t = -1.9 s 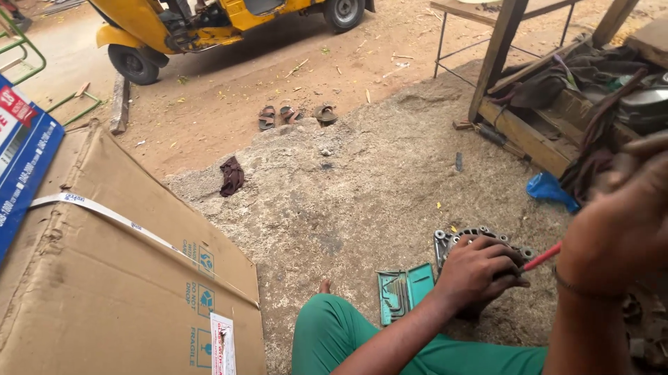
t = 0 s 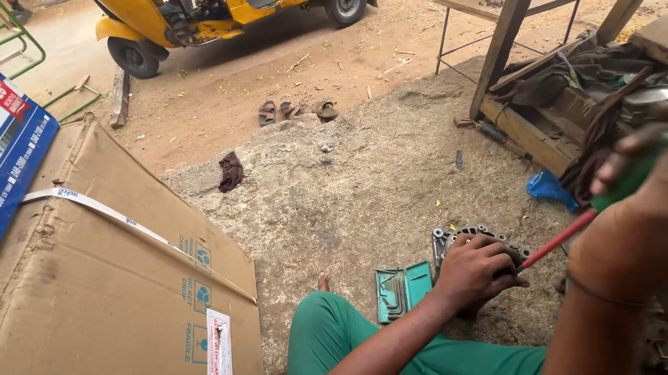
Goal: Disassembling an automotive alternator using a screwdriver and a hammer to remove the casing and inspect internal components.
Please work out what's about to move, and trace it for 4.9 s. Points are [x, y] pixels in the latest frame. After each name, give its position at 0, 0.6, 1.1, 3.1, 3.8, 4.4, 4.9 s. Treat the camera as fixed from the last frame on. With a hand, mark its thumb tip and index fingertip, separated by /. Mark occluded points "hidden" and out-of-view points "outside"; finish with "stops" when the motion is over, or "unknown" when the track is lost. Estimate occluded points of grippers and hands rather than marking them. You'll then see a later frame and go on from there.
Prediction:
green-handled screwdriver with red shaft: [584, 220] [565, 203] [544, 247] [554, 230] [570, 216] [562, 216] [556, 216]
left hand: [524, 287]/[506, 272] [520, 285]/[501, 269] [519, 285]/[506, 269] [512, 288]/[505, 278] stops
right hand: [647, 172]/[615, 175] [622, 134]/[571, 144] [648, 175]/[600, 187] outside/[631, 105] [632, 159]/[615, 166] [625, 172]/[561, 156] [635, 161]/[547, 173]

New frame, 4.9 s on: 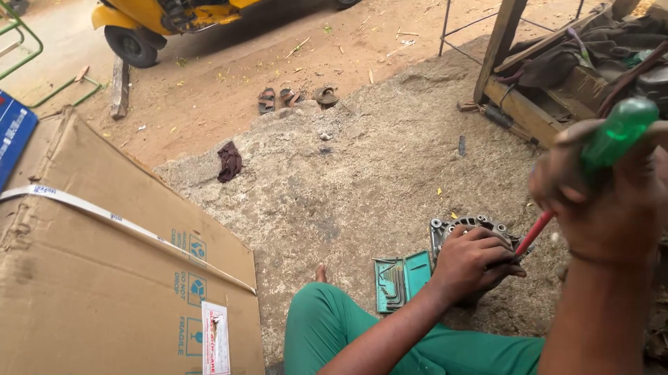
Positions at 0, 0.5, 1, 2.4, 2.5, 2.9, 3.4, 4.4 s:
green-handled screwdriver with red shaft: [564, 198] [562, 211] [562, 205] [571, 192] [578, 189] [532, 197] [572, 186] [557, 187]
right hand: [649, 136]/[554, 153] [637, 114]/[581, 146] [633, 163]/[542, 191] [587, 174]/[559, 162] [607, 172]/[574, 171] [562, 182]/[513, 168] [646, 141]/[572, 161] [572, 166]/[593, 140]

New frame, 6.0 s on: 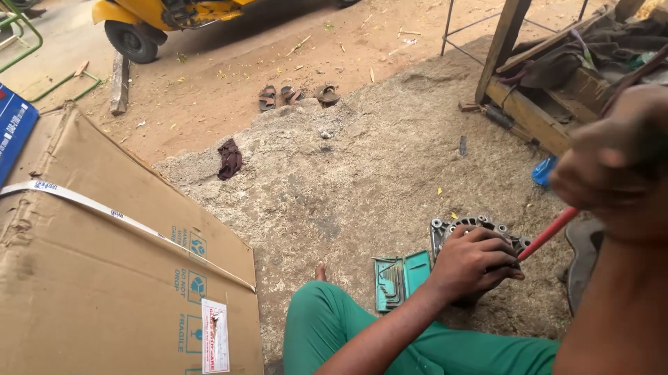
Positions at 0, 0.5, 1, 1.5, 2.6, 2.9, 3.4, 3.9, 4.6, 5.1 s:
green-handled screwdriver with red shaft: [569, 215] [578, 207] [589, 211] [580, 197] [586, 218] [546, 203] [577, 219] [582, 208] [552, 202] [574, 203]
grey metal alternator: [473, 251] [470, 254] [469, 262] [472, 262] [469, 271] [471, 270] [473, 277] stops
left hand: [516, 278]/[512, 265] [518, 282]/[508, 269] [512, 285]/[504, 271] [515, 279]/[507, 268] [510, 286]/[507, 268] [513, 280]/[505, 265] [615, 192]/[618, 129] outside/[662, 130] [652, 198]/[623, 110] [624, 212]/[631, 140]
right hand: outside/[633, 157] [637, 152]/[605, 160] [617, 178]/[613, 145] [632, 171]/[571, 159] [540, 253]/[543, 242] [521, 244]/[522, 233] [534, 250]/[530, 242] [517, 249]/[519, 238] stops

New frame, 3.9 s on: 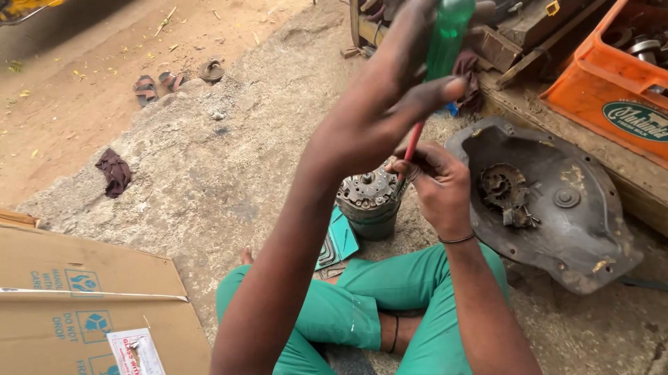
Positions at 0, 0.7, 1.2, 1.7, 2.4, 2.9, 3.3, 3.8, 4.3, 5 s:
green-handled screwdriver with red shaft: [426, 106] [407, 109] [428, 107] [420, 108] [430, 115] [429, 117] [414, 112] [411, 116] [531, 138] [480, 145]
left hand: [460, 81]/[453, 4] [462, 76]/outside [454, 99]/[445, 28] [424, 134]/[423, 106] [426, 149]/[416, 127] [427, 151]/[412, 125] [420, 154]/[409, 136] [416, 170]/[406, 138] [393, 194]/[395, 185] [407, 195]/[404, 187]
right hand: [397, 164]/[397, 154] [399, 164]/[396, 152] [403, 164]/[403, 152] [406, 165]/[407, 153] [408, 169]/[409, 153] [408, 171]/[408, 157] [399, 177]/[402, 160] [402, 180]/[402, 163] [459, 161]/[457, 157] [437, 181]/[438, 176]

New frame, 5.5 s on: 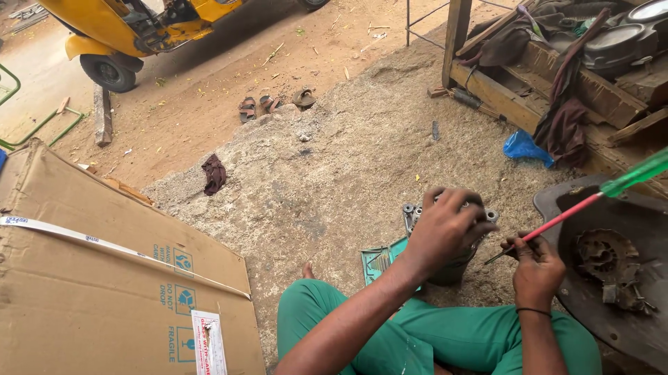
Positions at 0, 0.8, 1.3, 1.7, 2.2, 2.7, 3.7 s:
green-handled screwdriver with red shaft: [582, 205] [483, 182] [524, 202] [530, 211] [496, 227] [493, 239] [493, 239]
grey metal alternator: [447, 240] [573, 227] [573, 227] [547, 246] [518, 223] [466, 190] [452, 182]
left hand: [495, 230]/[479, 217] [544, 253]/[541, 236] [476, 237]/[457, 197] [459, 266]/[435, 192] [455, 261]/[426, 200] [436, 257]/[411, 197] [452, 270]/[428, 199]
right hand: [518, 238]/[519, 233] [509, 270]/[508, 252] [491, 242]/[490, 235] [497, 246]/[494, 242] [490, 248]/[490, 254] [496, 241]/[507, 237] [463, 215]/[469, 193]

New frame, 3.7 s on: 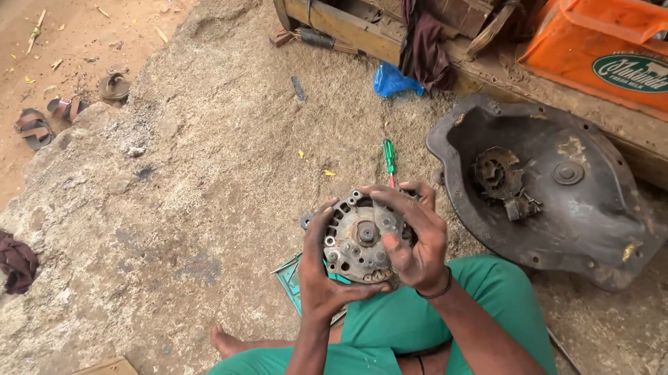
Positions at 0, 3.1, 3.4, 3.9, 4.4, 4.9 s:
grey metal alternator: [363, 237] [392, 294] stops
left hand: [389, 288]/[327, 208] [276, 174]/[186, 69] [207, 68]/[119, 5] outside unknown

